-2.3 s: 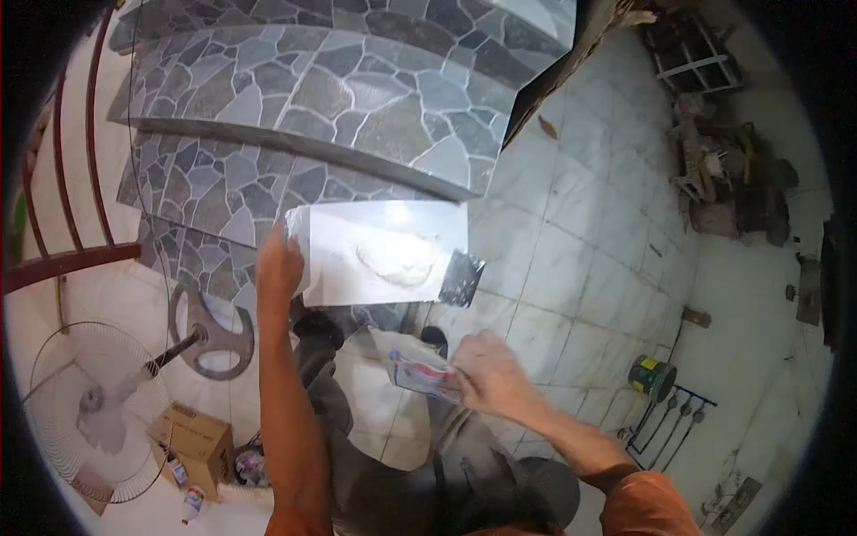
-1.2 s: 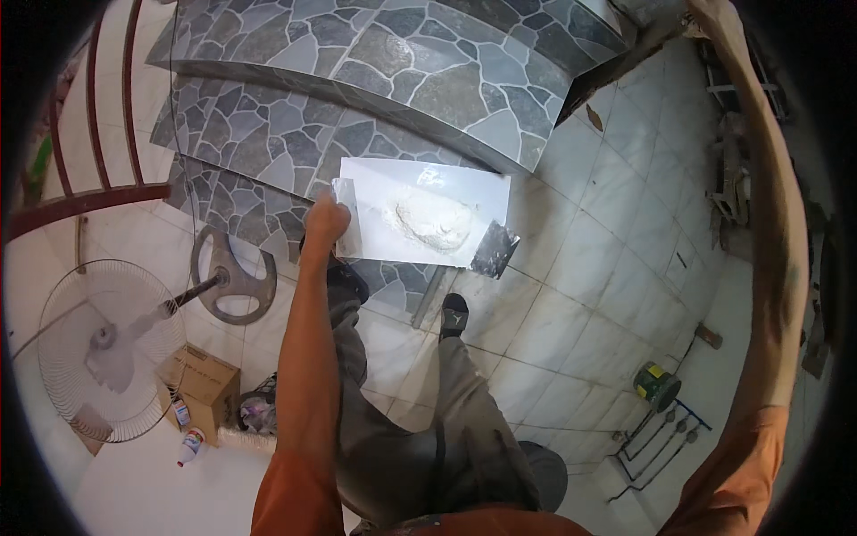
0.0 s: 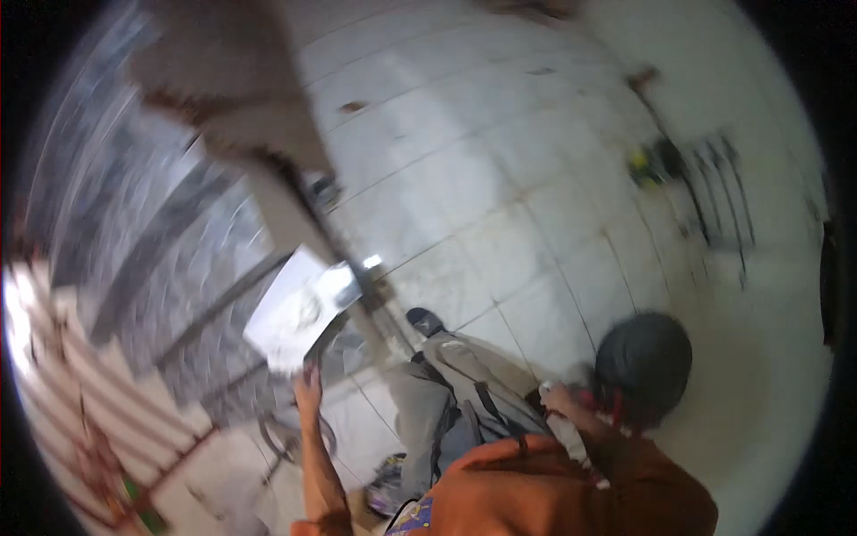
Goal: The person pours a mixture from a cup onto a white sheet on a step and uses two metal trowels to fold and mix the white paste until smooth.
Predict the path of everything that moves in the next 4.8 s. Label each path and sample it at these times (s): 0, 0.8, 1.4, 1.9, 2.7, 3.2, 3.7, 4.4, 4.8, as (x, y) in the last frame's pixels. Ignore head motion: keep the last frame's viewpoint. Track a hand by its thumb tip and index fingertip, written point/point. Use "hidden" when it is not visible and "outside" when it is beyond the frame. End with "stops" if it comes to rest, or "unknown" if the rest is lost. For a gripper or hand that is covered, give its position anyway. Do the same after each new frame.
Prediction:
small paste-stained plastic cup: (694, 242) (694, 242) (694, 242) (694, 242) (694, 242) (683, 244) (708, 220) (708, 191) (685, 186)
left hand: (316, 372)/(313, 368) (378, 367)/(374, 364) (546, 251)/(538, 253) (653, 177)/(648, 180) (674, 227)/(668, 230) (683, 234)/(679, 237) (704, 219)/(699, 216) (706, 211)/(707, 207) (698, 211)/(694, 200)
right hand: (540, 393)/(540, 394) (557, 397)/(562, 391) (655, 368)/(650, 365) (681, 350)/(673, 356) (689, 250)/(693, 257) (679, 248)/(684, 252) (709, 230)/(704, 232) (713, 206)/(709, 208) (689, 185)/(689, 185)

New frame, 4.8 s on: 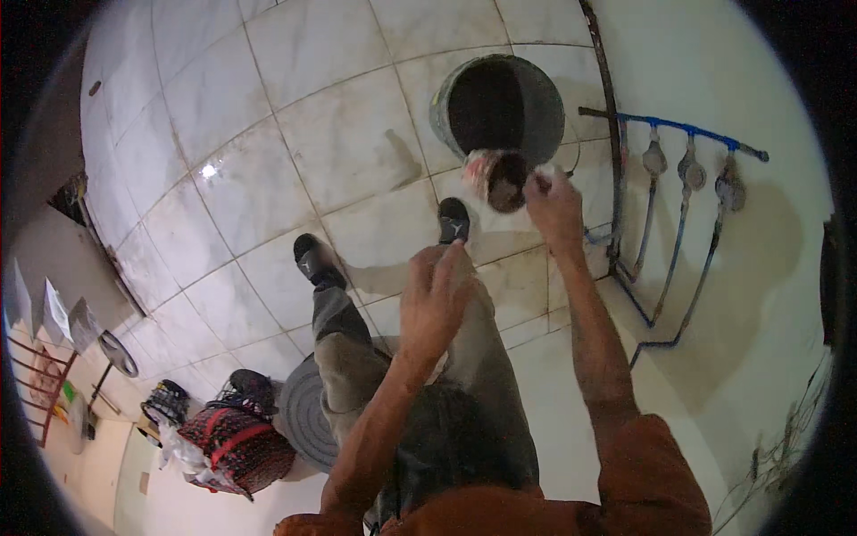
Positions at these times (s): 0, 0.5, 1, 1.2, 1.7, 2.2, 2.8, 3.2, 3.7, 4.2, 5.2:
small paste-stained plastic cup: (497, 180) (487, 132) (480, 108) (479, 101) (499, 117) (71, 357) (49, 426) (58, 443) (57, 419) (45, 371) (51, 332)
left hand: (464, 282)/(459, 247) (416, 301)/(404, 282) (423, 298)/(412, 280) (408, 306)/(397, 288) (362, 344)/(350, 324) (141, 455)/(115, 438) (74, 429)/(61, 433) (78, 428)/(73, 433) (75, 404)/(71, 406) (61, 363)/(59, 365) (66, 330)/(65, 328)
right hand: (525, 177)/(537, 178) (493, 111)/(496, 107) (480, 105)/(481, 97) (481, 113)/(487, 107) (533, 124)/(533, 130) (69, 323)/(93, 288) (38, 394)/(39, 382) (51, 403)/(53, 388) (51, 235)/(54, 229) (80, 235)/(80, 238) (77, 326)/(83, 331)

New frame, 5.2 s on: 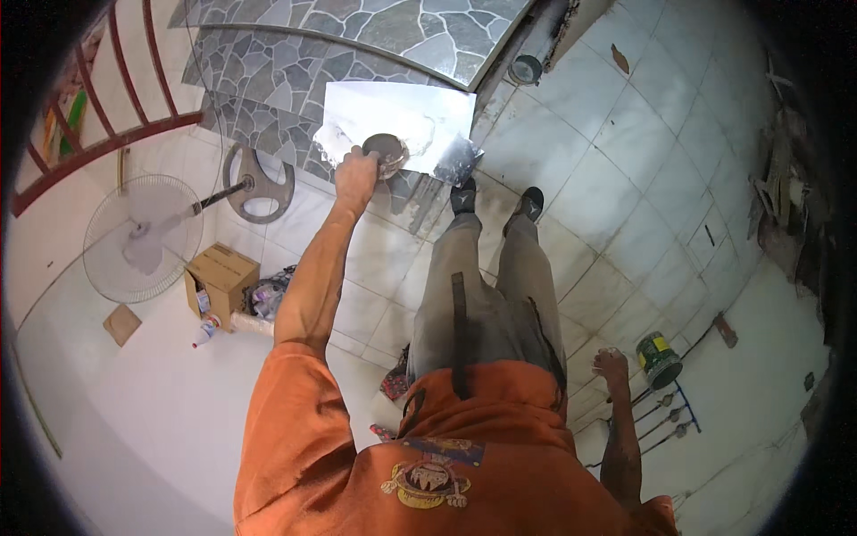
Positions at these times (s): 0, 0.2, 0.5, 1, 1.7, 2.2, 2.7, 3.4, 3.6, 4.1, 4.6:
small paste-stained plastic cup: (384, 154) (385, 151) (391, 150) (399, 151) (390, 142) (400, 140) (396, 138) (366, 130) (364, 131) (364, 143) (369, 142)
left hand: (377, 169)/(373, 161) (374, 163)/(372, 157) (377, 158)/(377, 154) (385, 160)/(383, 158) (380, 148)/(377, 146) (385, 147)/(383, 145) (384, 145)/(381, 144) (358, 142)/(353, 135) (356, 143)/(352, 136) (355, 150)/(351, 148) (358, 148)/(355, 149)
right hand: (602, 348)/(600, 354) (586, 361)/(587, 359) (581, 362)/(580, 363) (578, 360)/(572, 365) (572, 365)/(567, 368) stops

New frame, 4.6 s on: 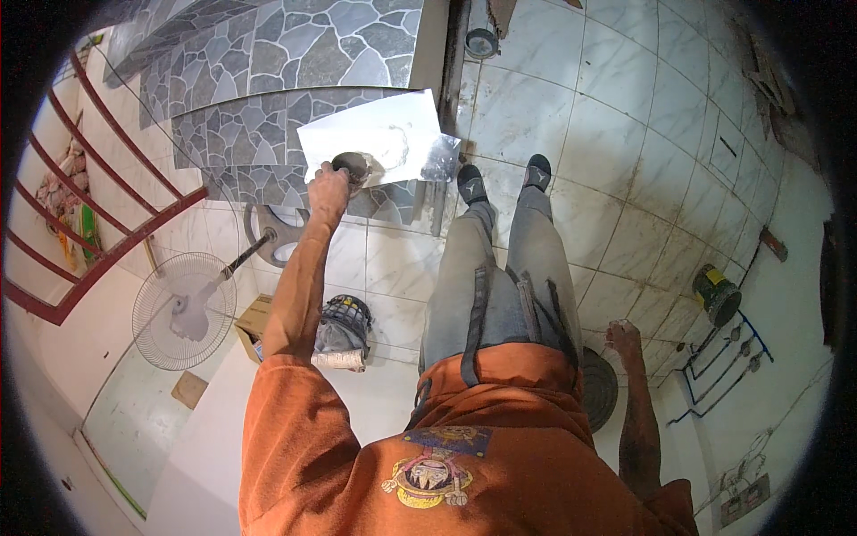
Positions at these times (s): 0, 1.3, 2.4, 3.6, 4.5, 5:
small paste-stained plastic cup: (351, 170) (337, 156) (370, 159) (322, 148) (408, 176) (422, 156)
left hand: (342, 179)/(341, 181) (330, 165)/(328, 165) (360, 169)/(358, 168) (317, 166)/(313, 159) (408, 187)/(400, 187) (441, 167)/(429, 172)
right hand: (614, 322)/(610, 329) (613, 327)/(609, 335) (611, 330)/(606, 340) (612, 328)/(607, 337) (480, 205)/(490, 175) (438, 170)/(433, 128)

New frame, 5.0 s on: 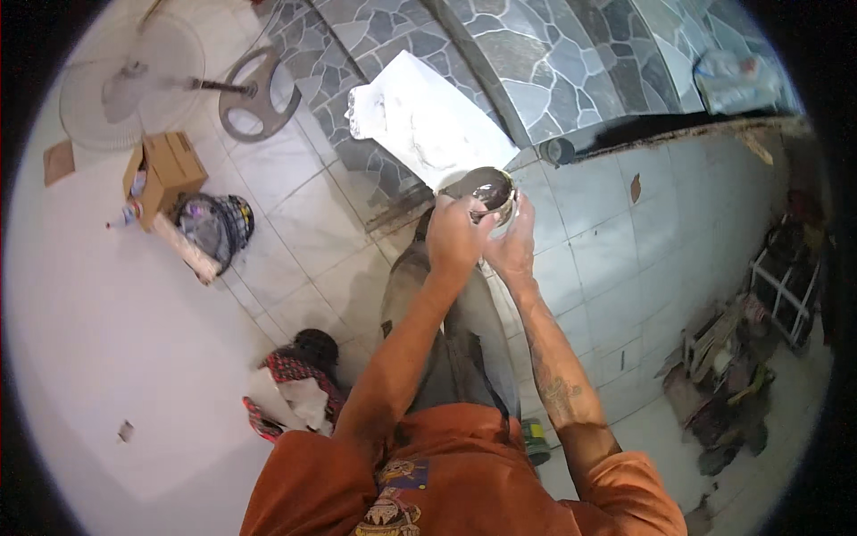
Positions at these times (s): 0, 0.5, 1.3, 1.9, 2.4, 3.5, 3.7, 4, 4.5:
small paste-stained plastic cup: (489, 196) (485, 183) (453, 131) (448, 122) (452, 118) (473, 166) (473, 165) (462, 165) (444, 155)
left hand: (493, 219)/(479, 210) (496, 214)/(481, 194) (381, 288)/(372, 274) (388, 290)/(380, 278) stops
right hand: (487, 217)/(520, 189) (479, 210)/(507, 170) (460, 151)/(467, 111) (456, 138)/(462, 98) (460, 135)/(468, 96) (479, 185)/(488, 144) (480, 185)/(490, 144) (472, 184)/(480, 142) (457, 173)/(460, 131)

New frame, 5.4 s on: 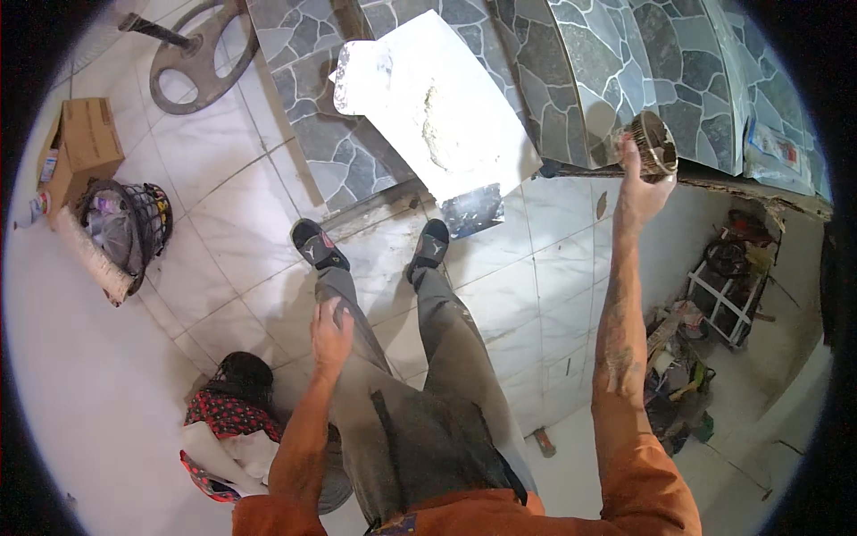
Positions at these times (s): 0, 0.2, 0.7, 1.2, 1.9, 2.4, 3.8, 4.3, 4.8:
large metal scraper with a rounded corner: (363, 78) (363, 78) (363, 78) (360, 71) (351, 145) (348, 204) (355, 233) (362, 241) (359, 240)
small dark metal scraper: (473, 210) (473, 210) (473, 210) (475, 214) (513, 94) (496, 91) (467, 139) (446, 47) (447, 84)
left hand: (347, 310)/(337, 296) (328, 238)/(314, 229) (340, 95)/(326, 105) (330, 96)/(327, 92) (323, 193)/(318, 183) (327, 251)/(326, 239) (333, 281)/(333, 268) (340, 287)/(339, 274) (341, 288)/(338, 275)
right hand: (625, 140)/(653, 141) (635, 138)/(656, 142) (602, 174)/(621, 175) (489, 215)/(485, 223) (518, 98)/(529, 93) (499, 89)/(508, 80) (498, 150)/(494, 135) (461, 43)/(460, 36) (476, 91)/(468, 78)

